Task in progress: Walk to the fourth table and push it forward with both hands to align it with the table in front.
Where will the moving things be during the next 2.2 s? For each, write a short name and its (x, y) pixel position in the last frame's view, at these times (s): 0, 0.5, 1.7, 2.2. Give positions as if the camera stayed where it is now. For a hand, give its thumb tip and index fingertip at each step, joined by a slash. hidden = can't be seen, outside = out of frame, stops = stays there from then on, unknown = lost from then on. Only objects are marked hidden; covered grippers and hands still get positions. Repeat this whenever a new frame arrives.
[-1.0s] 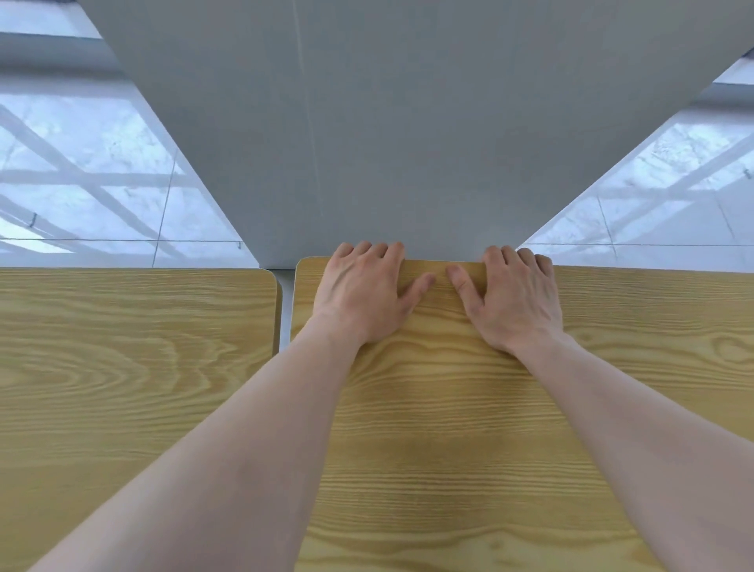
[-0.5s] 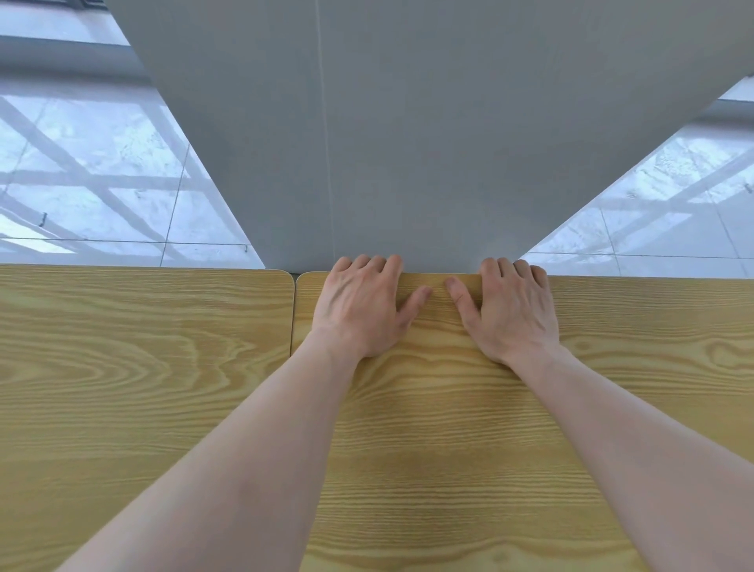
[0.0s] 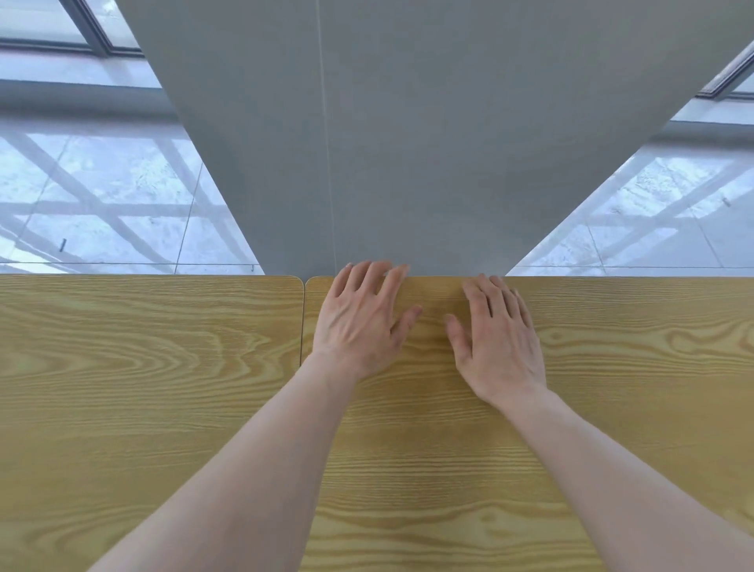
left hand: (414, 304)/(398, 269) (405, 503)/(375, 435) outside outside
right hand: (453, 314)/(473, 288) (485, 507)/(498, 444) outside outside

